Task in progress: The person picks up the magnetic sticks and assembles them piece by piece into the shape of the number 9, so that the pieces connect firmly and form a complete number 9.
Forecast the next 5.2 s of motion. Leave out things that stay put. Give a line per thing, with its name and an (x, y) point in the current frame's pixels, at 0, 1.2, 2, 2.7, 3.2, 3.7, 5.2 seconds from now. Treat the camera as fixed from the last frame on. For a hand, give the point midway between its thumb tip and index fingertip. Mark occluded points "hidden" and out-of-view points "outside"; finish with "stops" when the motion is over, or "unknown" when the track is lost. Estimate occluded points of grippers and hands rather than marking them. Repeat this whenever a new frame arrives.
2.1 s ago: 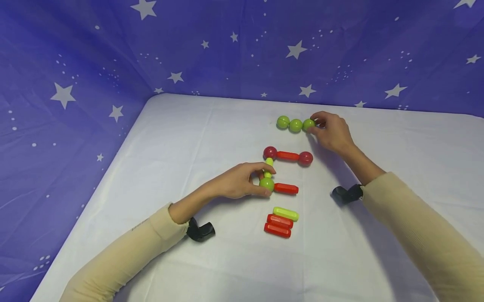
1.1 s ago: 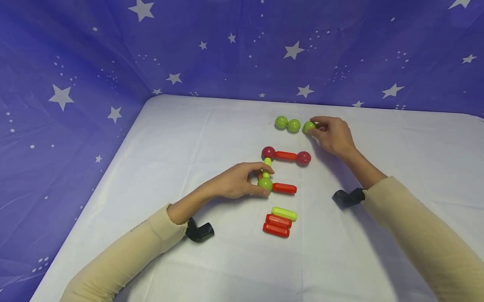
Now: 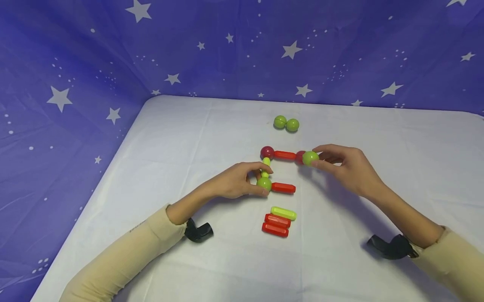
green magnetic ball: (310, 159) (303, 191) stops
yellow-green magnetic stick: (284, 213) (284, 213) (284, 213) (284, 213) (284, 213) (284, 213) (323, 212)
right hand: (311, 159) (304, 193) (303, 193) (303, 193) (303, 196) (291, 210) (318, 213)

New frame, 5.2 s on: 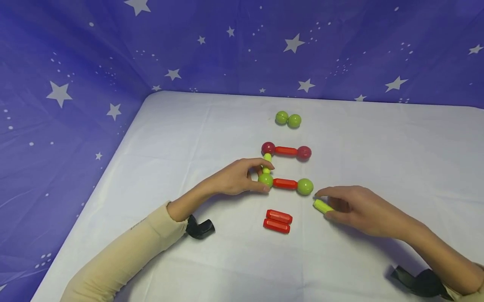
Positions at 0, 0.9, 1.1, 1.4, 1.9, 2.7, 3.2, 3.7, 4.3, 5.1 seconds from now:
yellow-green magnetic stick: (324, 208) (321, 169) (313, 168) (308, 168) (305, 168) stops
right hand: (320, 209) (316, 168) (309, 166) (304, 167) (301, 168) (300, 168) (301, 168) (303, 172) (294, 201) (281, 217)

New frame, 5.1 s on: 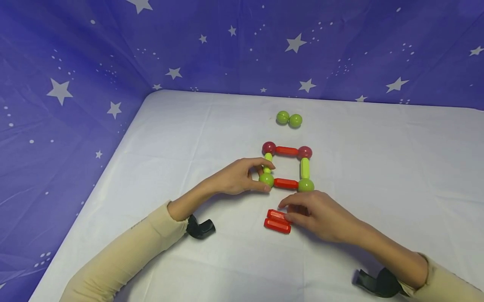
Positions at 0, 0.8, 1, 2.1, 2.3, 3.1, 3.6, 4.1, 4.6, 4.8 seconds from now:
red magnetic stick: (280, 216) (301, 220) (300, 220) (305, 218) (307, 217) (306, 208) stops
right hand: (281, 217) (301, 219) (296, 221) (300, 218) (302, 217) (302, 209) (302, 207) (298, 213) stops

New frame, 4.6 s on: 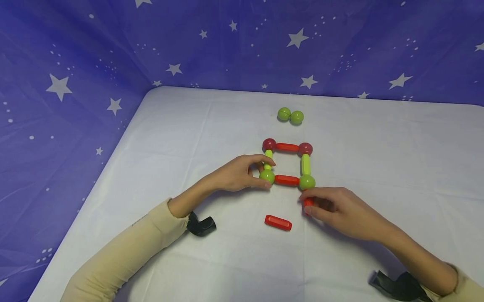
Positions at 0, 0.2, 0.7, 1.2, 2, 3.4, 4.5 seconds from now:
green magnetic ball: (296, 117) (296, 117) (296, 117) (296, 117) (297, 117) (318, 148) (310, 229)
right hand: (301, 209) (301, 209) (303, 205) (309, 141) (299, 117) (318, 149) (308, 232)

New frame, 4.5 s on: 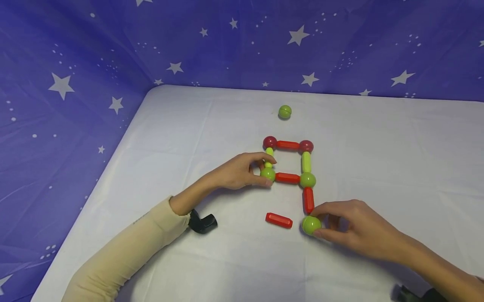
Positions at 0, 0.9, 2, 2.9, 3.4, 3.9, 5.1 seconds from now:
left hand: (272, 176) (272, 175) (272, 175) (269, 178) (276, 225) (279, 227) (283, 224)

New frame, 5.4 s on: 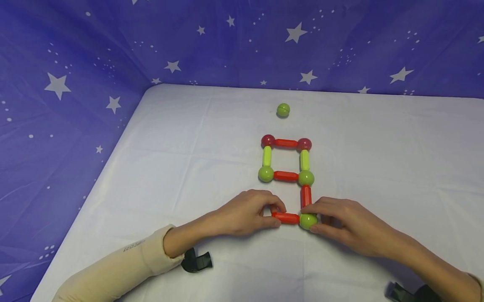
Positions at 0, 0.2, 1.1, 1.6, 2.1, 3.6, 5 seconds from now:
green magnetic ball: (283, 110) (283, 110) (283, 110) (283, 110) (284, 110) (272, 118) (258, 205)
left hand: (281, 222) (281, 222) (284, 153) (278, 99) (283, 106) (270, 113) (260, 210)

